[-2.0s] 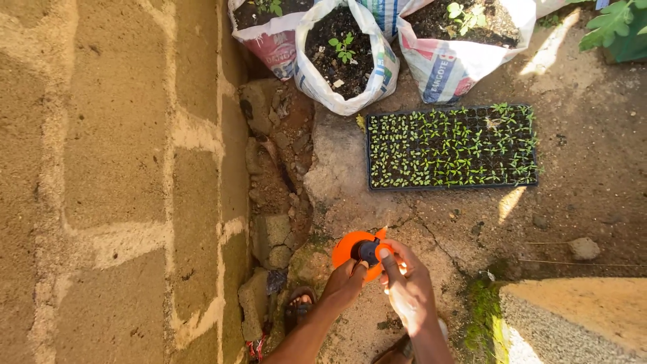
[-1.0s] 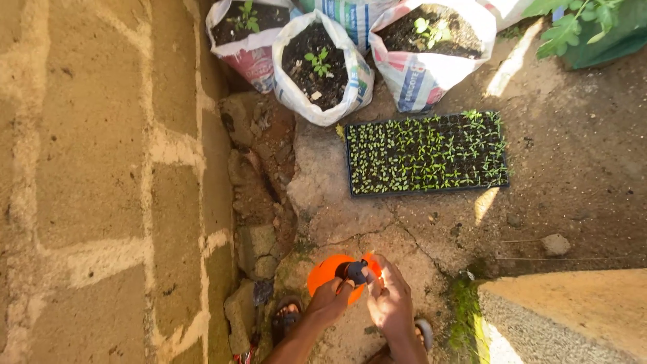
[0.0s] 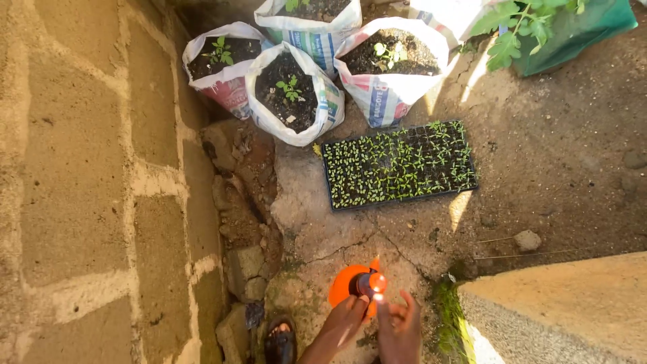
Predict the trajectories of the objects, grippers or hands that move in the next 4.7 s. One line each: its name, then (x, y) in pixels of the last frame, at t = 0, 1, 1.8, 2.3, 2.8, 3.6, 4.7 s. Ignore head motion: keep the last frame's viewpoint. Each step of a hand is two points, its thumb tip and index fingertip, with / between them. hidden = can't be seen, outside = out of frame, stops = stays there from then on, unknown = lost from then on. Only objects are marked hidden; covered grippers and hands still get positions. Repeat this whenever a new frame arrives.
orange pump sprayer: (357, 287) (413, 303) (428, 317) (432, 314) (436, 298) (407, 284) (415, 278)
left hand: (364, 294)/(360, 316) (445, 282)/(428, 255) (479, 289)/(472, 269) (473, 302)/(472, 283) (485, 285)/(488, 271) (477, 306)/(481, 293) (469, 299)/(466, 309)
right hand: (381, 295)/(398, 295) (419, 307)/(402, 321) (431, 309)/(408, 326) (425, 304)/(415, 300) (420, 303)/(422, 320) (421, 302)/(409, 296) (451, 317)/(463, 310)

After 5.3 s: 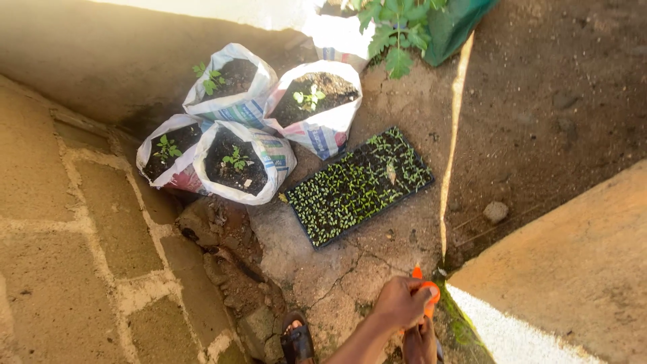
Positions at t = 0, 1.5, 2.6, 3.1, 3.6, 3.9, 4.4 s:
orange pump sprayer: (418, 300) (407, 299) (420, 281) (423, 290) (424, 287) (422, 283) (415, 279)
left hand: (434, 290)/(434, 296) (448, 304)/(451, 306) (438, 257)/(441, 261) (437, 274)/(445, 278) (441, 268)/(444, 273) (436, 259)/(439, 264) (443, 270)/(443, 271)
right hand: (423, 324)/(420, 314) (448, 311)/(454, 307) (422, 284)/(418, 292) (421, 289)/(421, 294) (422, 294)/(418, 303) (427, 288)/(419, 301) (441, 287)/(421, 284)

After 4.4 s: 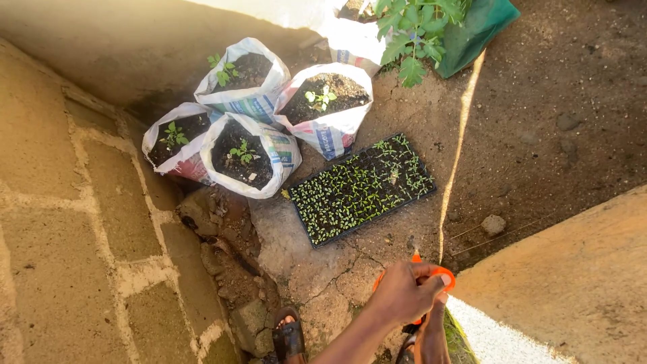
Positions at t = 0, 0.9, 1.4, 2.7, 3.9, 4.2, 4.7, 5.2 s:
orange pump sprayer: (414, 287) (389, 296) (372, 289) (343, 298) (329, 313) (325, 323) (326, 323) (354, 290)
left hand: (446, 281)/(445, 282) (397, 331)/(389, 321) (394, 303)/(379, 301) (353, 303)/(360, 317) (345, 329)/(343, 350) (344, 339)/(338, 350) (348, 336)/(329, 356) (376, 315)/(359, 328)
right hand: (438, 298)/(418, 292) (424, 310)/(393, 309) (384, 284)/(408, 271) (350, 292)/(357, 270) (329, 313)/(334, 288) (336, 312)/(338, 295) (348, 321)/(353, 307) (378, 306)/(384, 292)

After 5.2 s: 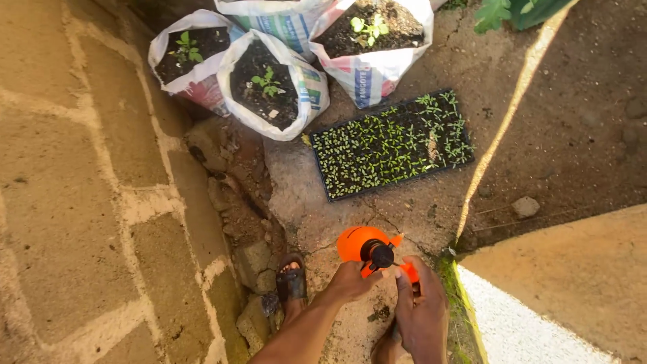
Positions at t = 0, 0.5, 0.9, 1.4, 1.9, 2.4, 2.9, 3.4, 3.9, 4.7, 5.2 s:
orange pump sprayer: (368, 250) (365, 255) (370, 260) (375, 254) (381, 250) (386, 238) (407, 214) (402, 231) (407, 241) (403, 235) (393, 248)
left hand: (385, 275)/(364, 286) (375, 279)/(359, 279) (375, 288)/(360, 277) (384, 283)/(363, 269) (391, 279)/(376, 276) (404, 261)/(386, 259) (425, 236)/(404, 228) (426, 242)/(417, 263) (431, 256)/(417, 268) (425, 251)/(414, 269) (415, 256)/(406, 278)
right hand: (399, 272)/(405, 258) (408, 271)/(409, 250) (405, 249)/(400, 241) (403, 240)/(404, 235) (406, 231)/(407, 231) (431, 226)/(429, 223) (434, 202)/(435, 183) (441, 213)/(439, 194) (452, 210)/(459, 193) (440, 223)/(445, 205) (428, 229)/(427, 218)

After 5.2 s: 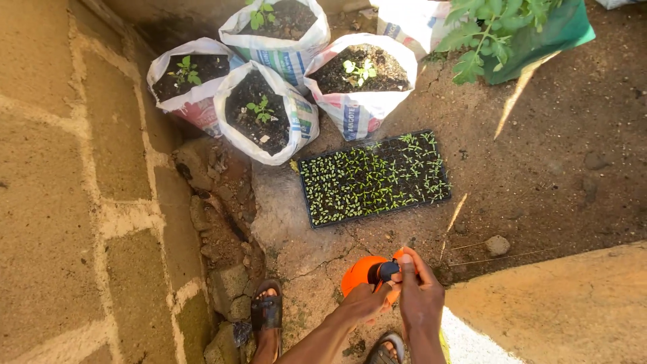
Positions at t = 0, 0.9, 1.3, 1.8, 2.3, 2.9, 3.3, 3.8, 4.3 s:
orange pump sprayer: (374, 276) (373, 281) (380, 286) (381, 282) (386, 273) (389, 280) (394, 275) (378, 284) (372, 282)
left hand: (395, 285)/(384, 308) (382, 287)/(382, 315) (394, 292)/(386, 321) (394, 290)/(387, 317) (400, 281)/(391, 306) (406, 292)/(386, 314) (406, 305)/(391, 304) (393, 312)/(378, 316) (382, 307)/(368, 311)
right hand: (407, 260)/(408, 249) (416, 271)/(403, 281) (452, 287)/(436, 293) (424, 279)/(411, 283) (449, 271)/(433, 276) (432, 277)/(418, 285) (461, 263)/(443, 266) (419, 279)/(406, 293) (421, 262)/(406, 273)

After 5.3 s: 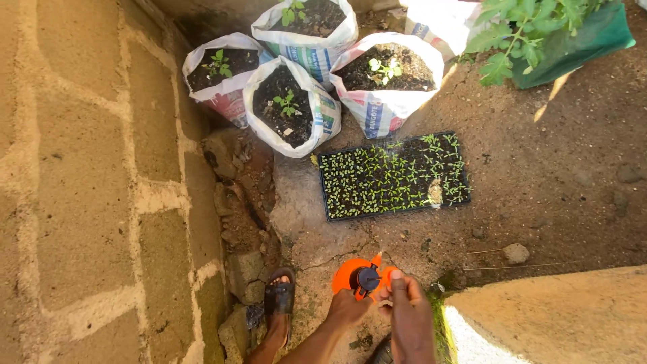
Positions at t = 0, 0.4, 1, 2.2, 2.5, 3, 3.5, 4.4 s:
orange pump sprayer: (359, 279) (347, 292) (332, 294) (315, 278) (298, 281) (306, 279) (311, 277) (329, 270)
left hand: (369, 302)/(356, 308) (365, 306)/(350, 318) (352, 310)/(343, 317) (347, 281)/(332, 294) (325, 285)/(316, 304) (330, 280)/(320, 301) (333, 277)/(320, 287) (348, 272)/(341, 296)
right hand: (397, 274)/(383, 284) (367, 271)/(358, 287) (347, 274)/(338, 282) (377, 258)/(369, 257) (366, 268)/(361, 270) (367, 263)/(360, 263) (361, 256)/(354, 261) (369, 247)/(362, 256)

